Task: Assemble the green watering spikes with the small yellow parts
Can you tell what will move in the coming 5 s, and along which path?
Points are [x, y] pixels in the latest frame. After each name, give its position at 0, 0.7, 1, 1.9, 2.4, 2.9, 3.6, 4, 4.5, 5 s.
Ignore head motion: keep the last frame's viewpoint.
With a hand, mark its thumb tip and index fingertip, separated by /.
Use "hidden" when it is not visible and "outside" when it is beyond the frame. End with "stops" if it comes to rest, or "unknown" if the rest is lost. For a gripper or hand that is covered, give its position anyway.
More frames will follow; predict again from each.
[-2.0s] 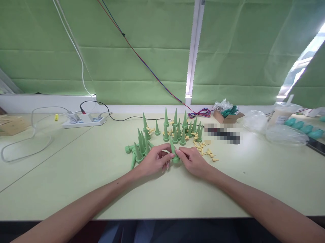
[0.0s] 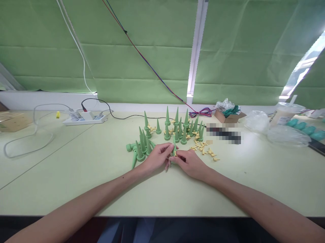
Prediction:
green watering spike: [174, 153] [174, 153] [174, 153] [169, 156] [169, 158] [170, 160] stops
left hand: [175, 145]/[174, 156] [177, 147]/[174, 158] [177, 148]/[175, 158] [172, 150]/[174, 147] [171, 152]/[172, 154] [173, 152]/[170, 160] [173, 150]/[172, 156] [174, 149]/[172, 157] [175, 151]/[175, 158] [177, 156]/[175, 160]
right hand: [171, 157]/[182, 165] [171, 156]/[182, 165] [171, 156]/[181, 165] [173, 153]/[185, 162] [174, 153]/[185, 162] [176, 149]/[187, 157] [180, 153]/[181, 155] [181, 152]/[183, 155] [181, 150]/[181, 153] [179, 150]/[177, 154]

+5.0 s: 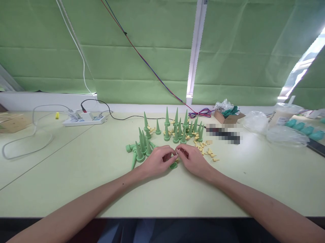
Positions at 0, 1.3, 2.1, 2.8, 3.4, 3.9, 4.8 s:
left hand: [176, 156]/[175, 161] [174, 150]/[175, 155] [176, 153]/[172, 159] [177, 155]/[171, 163] stops

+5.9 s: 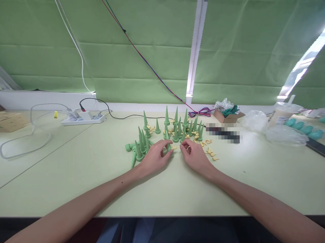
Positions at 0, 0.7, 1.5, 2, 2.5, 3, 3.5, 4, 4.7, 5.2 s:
left hand: [172, 150]/[173, 144] [170, 149]/[165, 130] [172, 143]/[169, 149] [172, 143]/[170, 148] [172, 144]/[169, 150] [174, 145]/[169, 150] [176, 147]/[172, 152] stops
right hand: [182, 146]/[182, 150] [183, 145]/[182, 148] [181, 145]/[181, 149] [180, 145]/[180, 149] [179, 147]/[179, 151] [177, 150]/[177, 154] [177, 152]/[176, 153] [177, 152]/[174, 152] [176, 151]/[176, 154] [176, 151]/[177, 156]

